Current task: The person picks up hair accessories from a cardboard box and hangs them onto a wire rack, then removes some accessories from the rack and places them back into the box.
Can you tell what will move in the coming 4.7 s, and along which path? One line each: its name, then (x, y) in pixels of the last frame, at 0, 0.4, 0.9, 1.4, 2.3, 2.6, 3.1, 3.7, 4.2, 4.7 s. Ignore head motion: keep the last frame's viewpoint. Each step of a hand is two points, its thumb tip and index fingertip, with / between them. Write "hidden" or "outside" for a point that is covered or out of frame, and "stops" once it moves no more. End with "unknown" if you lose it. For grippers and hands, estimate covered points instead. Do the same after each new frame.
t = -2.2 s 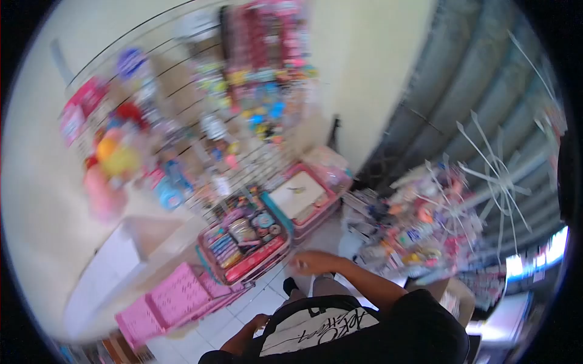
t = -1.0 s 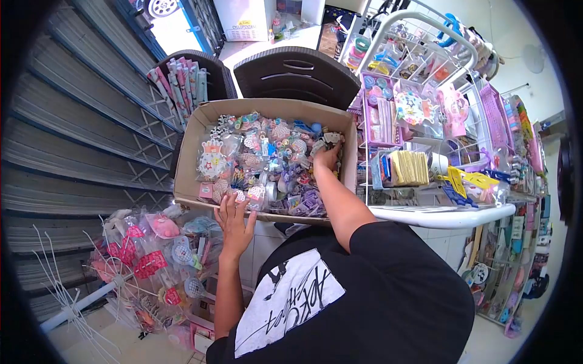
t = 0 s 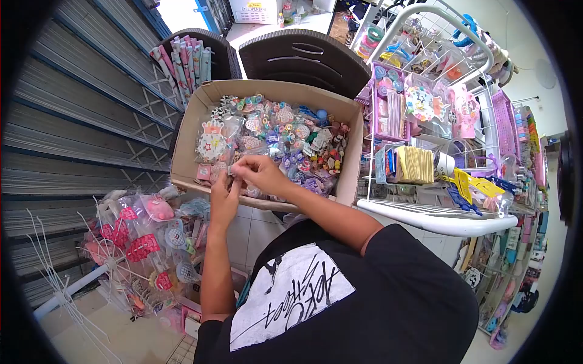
blue charm hair tie on white card: (233, 172) (225, 177) (204, 177) (193, 181) (211, 344) outside outside outside outside outside
pink and teal charm hair tie on white card: hidden (296, 136) (235, 181) (228, 165) (207, 330) outside outside outside outside hidden
left hand: (239, 178)/(236, 169) (209, 172)/(216, 167) (196, 176)/(201, 171) (193, 178)/(197, 175) (209, 347)/(210, 341) outside outside outside outside (308, 296)/(308, 295)
right hand: (237, 166)/(234, 167) (295, 137)/(299, 134) (238, 185)/(230, 179) (226, 173)/(224, 169) (202, 344)/(202, 341) outside outside outside outside outside

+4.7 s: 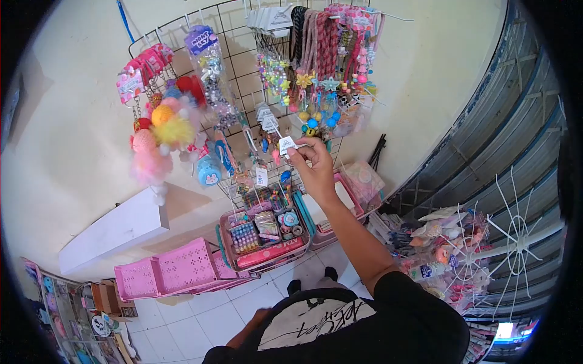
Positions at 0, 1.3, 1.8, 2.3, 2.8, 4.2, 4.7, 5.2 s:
orange charm hair tie on white card: hidden hidden hidden outside outside (405, 337) (359, 287) (311, 263)
yellow charm hair tie on white card: hidden hidden hidden hidden hidden outside (390, 288) (345, 141)
left hand: (274, 314)/(271, 310) (376, 336)/(384, 333) outside/(417, 363) outside outside (408, 339)/(401, 344) (358, 289)/(357, 288) (311, 263)/(308, 265)
right hand: (292, 152)/(296, 143) (408, 343)/(409, 335) outside outside outside outside (391, 294)/(391, 288) (351, 144)/(350, 138)

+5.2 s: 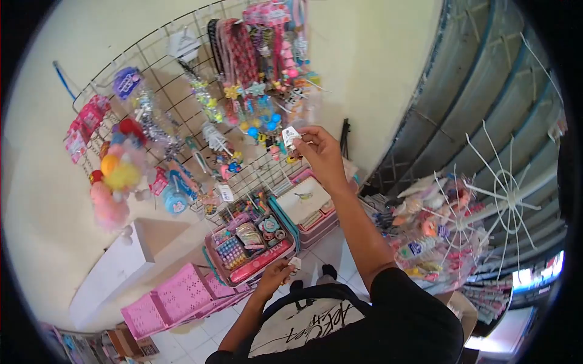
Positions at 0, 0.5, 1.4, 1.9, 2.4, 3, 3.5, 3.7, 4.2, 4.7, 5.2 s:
orange charm hair tie on white card: (294, 266) (297, 260) (252, 202) (237, 163) (226, 155) hidden hidden hidden hidden hidden hidden
yellow charm hair tie on white card: (291, 140) (281, 131) (275, 145) (275, 145) (275, 145) hidden hidden hidden hidden hidden hidden
dark charm hair tie on white card: hidden hidden hidden hidden hidden hidden hidden hidden hidden (432, 362) (449, 338)
left hand: (293, 266)/(292, 269) (295, 261)/(295, 265) (258, 247)/(248, 240) (279, 322)/(277, 323) (268, 305)/(269, 304) (330, 294)/(327, 291) (429, 341)/(440, 337) (421, 337)/(435, 334) (421, 338)/(436, 335) (440, 345)/(447, 343) (447, 340)/(441, 344)
right hand: (296, 142)/(296, 136) (282, 129)/(283, 124) (255, 203)/(253, 200) (241, 164)/(242, 153) (257, 196)/(259, 185) (385, 318)/(384, 314) outside outside outside outside outside

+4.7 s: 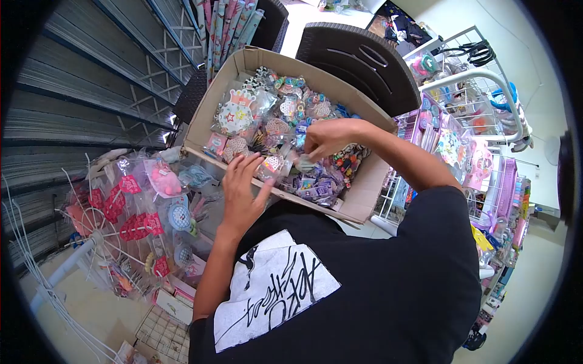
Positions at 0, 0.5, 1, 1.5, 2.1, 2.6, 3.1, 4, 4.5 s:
dark charm hair tie on white card: (305, 162) (254, 154) (244, 162) (203, 238) (194, 356) outside outside outside outside
green charm hair tie on white card: hidden (337, 135) (334, 142) (230, 267) (189, 350) outside outside outside outside
left hand: (266, 179)/(262, 161) (257, 162)/(267, 168) (248, 170)/(254, 176) (208, 247)/(217, 239) (197, 350)/(198, 353) outside outside outside outside
right hand: (315, 161)/(322, 153) (344, 138)/(339, 132) (337, 143)/(343, 143) (247, 281)/(229, 279) (195, 358)/(186, 353) outside outside outside outside

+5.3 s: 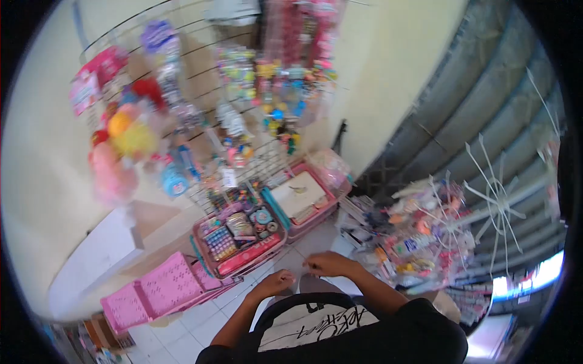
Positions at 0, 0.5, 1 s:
left hand: (293, 280)/(291, 275) (384, 313)/(386, 305) (407, 343)/(419, 341)
right hand: (310, 266)/(310, 262) (404, 332)/(403, 329) outside

